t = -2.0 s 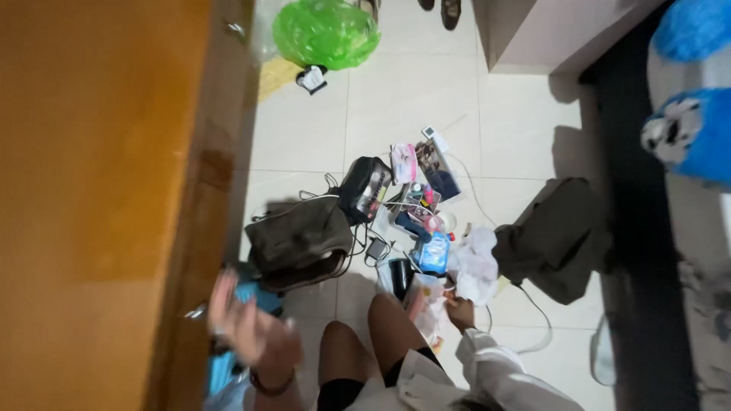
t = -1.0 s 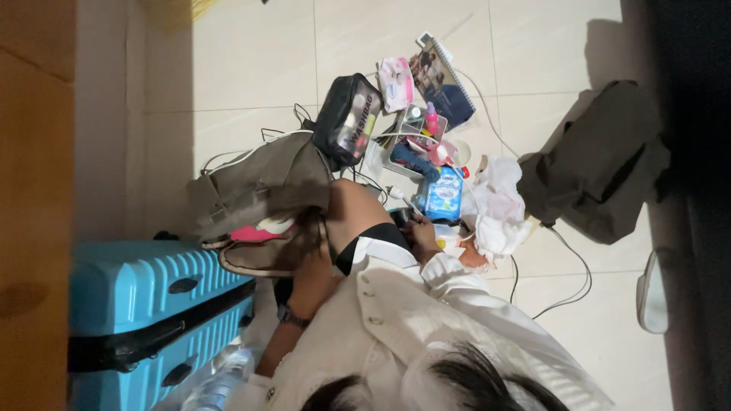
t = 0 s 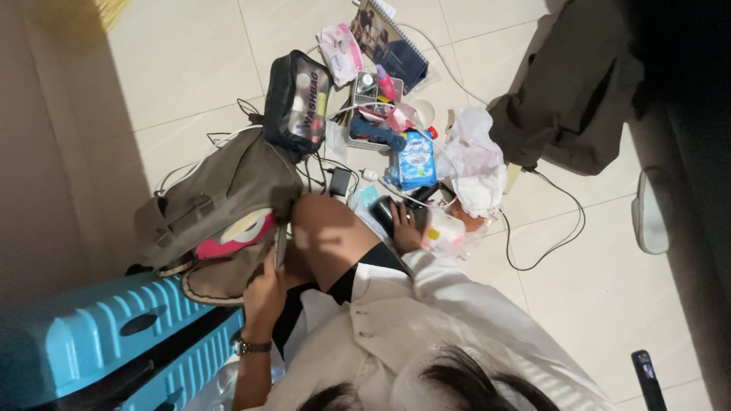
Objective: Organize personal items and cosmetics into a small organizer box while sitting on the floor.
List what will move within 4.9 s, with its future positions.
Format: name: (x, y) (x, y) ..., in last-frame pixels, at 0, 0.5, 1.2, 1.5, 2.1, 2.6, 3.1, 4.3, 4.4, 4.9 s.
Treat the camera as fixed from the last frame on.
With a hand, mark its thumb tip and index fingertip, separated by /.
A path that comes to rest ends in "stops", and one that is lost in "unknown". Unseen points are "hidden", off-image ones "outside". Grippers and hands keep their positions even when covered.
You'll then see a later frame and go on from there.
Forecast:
white compartment organizer box: (375, 113) (375, 113) (373, 104) (371, 134) (452, 235) (473, 269) (476, 270) (380, 285) (376, 289) (372, 336)
fluffy blue headband: (376, 132) (376, 132) (381, 127) (390, 154) (481, 213) (501, 228) (488, 214) (396, 188) (385, 185) (385, 185)
pink and white pack of cotton pads: (400, 116) (400, 116) (405, 103) (414, 125) (475, 188) (480, 237) (481, 240) (371, 273) (361, 280) (336, 407)
flat red sachet: hidden hidden hidden hidden (460, 199) (490, 233) (490, 234) (385, 181) (385, 198) (392, 185)
pink spray bottle: (385, 83) (385, 83) (384, 57) (378, 87) (418, 216) (442, 287) (451, 294) outside outside hidden
white charging cable: (368, 105) (368, 105) (368, 105) (368, 105) (368, 105) (368, 105) (409, 222) hidden hidden hidden
left hand: (282, 268)/(272, 248) (301, 272)/(278, 245) (283, 278)/(262, 253) (290, 266)/(271, 241) (325, 278)/(323, 260) (349, 281)/(352, 265) (388, 235)/(387, 223) (352, 263)/(337, 251) (354, 265)/(339, 254) (383, 281)/(344, 257)
right hand: (392, 232)/(394, 202) (375, 169)/(375, 169) (371, 146)/(366, 136) (381, 169)/(371, 166) (481, 209)/(481, 219) (491, 219)/(494, 221) (481, 211)/(483, 210) (429, 168)/(423, 159) (413, 195)/(407, 186) (361, 258)/(353, 241)

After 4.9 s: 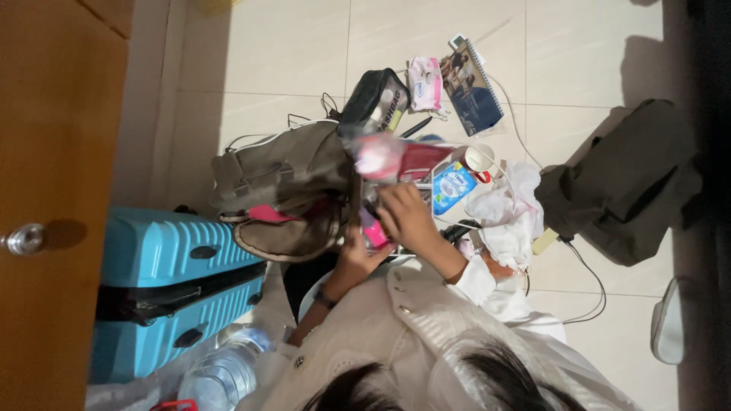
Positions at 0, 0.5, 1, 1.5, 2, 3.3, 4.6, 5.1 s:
pink and white pack of cotton pads: (378, 156) (401, 152) (390, 154) (396, 156) (396, 160) (369, 172) (387, 168) (390, 170)
flat red sachet: (423, 160) (449, 157) (442, 156) (446, 161) (443, 169) (416, 175) (432, 178) (435, 183)
pink spray bottle: (372, 229) (376, 244) (376, 244) (372, 248) (379, 244) hidden hidden hidden
crumpled white tissue: hidden hidden (423, 181) (502, 170) hidden hidden hidden hidden
left hand: (391, 249)/(361, 217) (394, 246)/(375, 214) (393, 243)/(375, 223) (388, 240)/(380, 226) (393, 246)/(373, 215) (411, 245)/(403, 222) (415, 241)/(418, 239) (416, 239)/(417, 234)
right hand: (380, 211)/(376, 192) (380, 211)/(389, 201) (460, 180)/(458, 178) (506, 181)/(515, 169) (426, 248)/(419, 240) (449, 205)/(452, 194) (431, 221)/(432, 213) (429, 231)/(426, 219)

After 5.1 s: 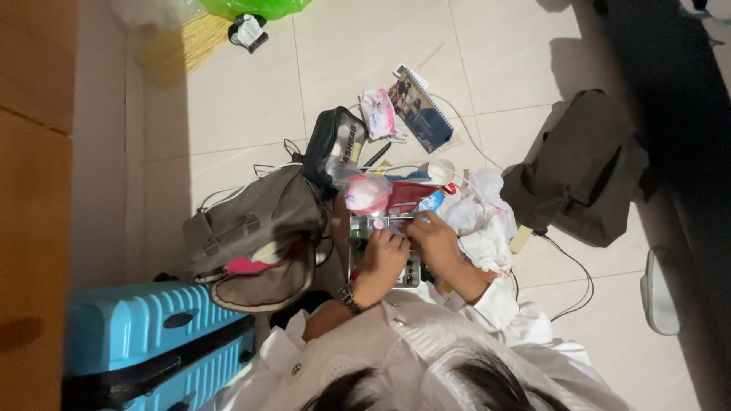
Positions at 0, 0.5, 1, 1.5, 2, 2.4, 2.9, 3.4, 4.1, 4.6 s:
white compartment organizer box: (386, 240) (397, 246) (441, 238) (425, 239) (409, 238) (402, 236) (405, 242) stops
pink and white pack of cotton pads: (367, 192) (388, 196) (445, 185) (413, 187) (371, 192) (375, 187) (380, 191) (380, 188) (385, 189) (395, 191)
flat red sachet: (411, 196) (433, 200) (492, 195) (460, 194) (420, 197) (423, 190) (431, 194) (430, 192) (434, 193) (447, 193)
pill blister pack: hidden hidden hidden hidden hidden hidden (436, 214) (464, 205) (431, 225) hidden
left hand: (403, 253)/(403, 248) (412, 258)/(410, 255) (446, 257)/(450, 243) (436, 253)/(440, 243) (418, 252)/(423, 236) (417, 257)/(420, 235) (420, 261)/(422, 244) (433, 259)/(425, 220) (429, 253)/(426, 239) (436, 256)/(435, 235)
right hand: (413, 243)/(407, 232) (423, 250)/(420, 244) (463, 238)/(470, 227) (451, 237)/(448, 214) (427, 234)/(430, 218) (431, 226)/(436, 212) (429, 218)/(436, 205) (493, 204)/(490, 201) (448, 236)/(440, 221) (440, 230)/(436, 220)

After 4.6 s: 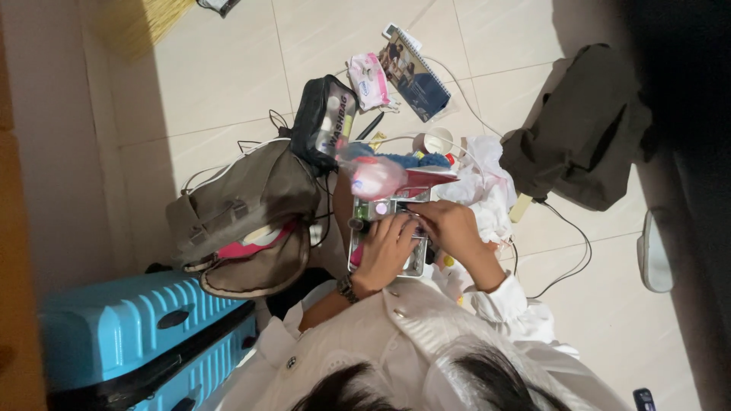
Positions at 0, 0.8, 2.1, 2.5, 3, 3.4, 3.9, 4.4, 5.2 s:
fluffy blue headband: (400, 159) (400, 159) (400, 159) (400, 159) (400, 159) (400, 159) (400, 159) (400, 159) (399, 174)
pink and white pack of cotton pads: (375, 178) (369, 187) (365, 198) (379, 192) (373, 185) (371, 194) (372, 194) (367, 196) (382, 205)
left hand: (417, 243)/(415, 222) (418, 247)/(413, 216) (410, 245)/(411, 226) (411, 244)/(415, 223) (413, 247)/(412, 225) (418, 251)/(415, 222) (417, 250)/(415, 226) (417, 248)/(415, 220) (414, 256)/(412, 239)
right hand: (420, 217)/(416, 207) (443, 203)/(463, 177) (440, 226)/(436, 226) (390, 210)/(379, 201) (411, 207)/(410, 199) (452, 217)/(448, 206) (425, 220)/(415, 207) (465, 211)/(469, 210) (381, 219)/(384, 186)

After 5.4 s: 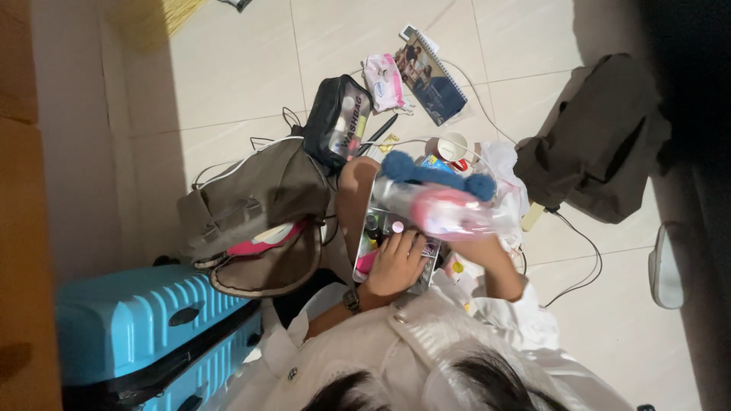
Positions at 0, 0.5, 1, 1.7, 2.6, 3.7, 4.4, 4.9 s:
white compartment organizer box: (400, 234) (403, 231) (402, 229) (400, 231) (371, 216) stops
fluffy blue headband: (437, 176) (486, 197) stops
pink and white pack of cotton pads: (443, 212) (589, 190) (448, 277) (442, 278) (442, 278) (451, 233) (469, 224) (467, 212)
pink spray bottle: (367, 261) (367, 262) (364, 265) (364, 263) (347, 248) (352, 243) stops
white cotton pad: hidden hidden hidden hidden (443, 206) hidden hidden (474, 214)
left hand: (426, 261)/(422, 237) (427, 263)/(427, 229) (437, 275)/(432, 229) (424, 271)/(439, 256) (397, 237)/(405, 233) (452, 232)/(460, 210) (452, 217)/(447, 215) (443, 211)/(444, 198)
right hand: (429, 227)/(429, 203) (565, 206)/(582, 183) (461, 298)/(439, 263) (403, 207)/(394, 202) (450, 207)/(450, 201) (446, 225)/(443, 218) (472, 210)/(486, 221) (468, 222)/(479, 186)

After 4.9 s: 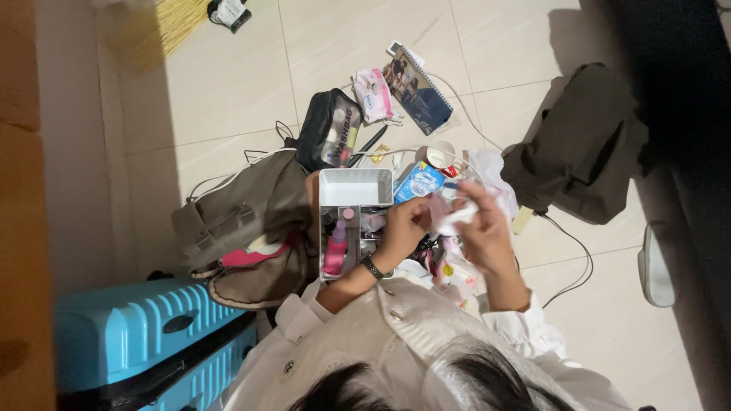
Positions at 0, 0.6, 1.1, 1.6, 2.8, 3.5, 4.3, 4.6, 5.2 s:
pink and white pack of cotton pads: (445, 212) (427, 204) (425, 210) (422, 209) (427, 206) (419, 197) (478, 181) (450, 212) (444, 226)
white cotton pad: (458, 217) (433, 209) (423, 209) (421, 212) hidden hidden hidden hidden hidden
left hand: (430, 215)/(431, 203) (421, 214)/(422, 212) (419, 218)/(419, 215) (422, 219)/(416, 200) (421, 217)/(419, 199) (421, 221)/(414, 196) (416, 222)/(403, 200) (420, 222)/(404, 191) (425, 225)/(425, 225)
right hand: (453, 224)/(462, 189) (439, 218)/(444, 207) (435, 223)/(435, 217) (431, 215)/(433, 211) (426, 224)/(425, 217) (425, 226)/(429, 223) (475, 204)/(474, 202) (465, 230)/(455, 220) (457, 229)/(462, 209)

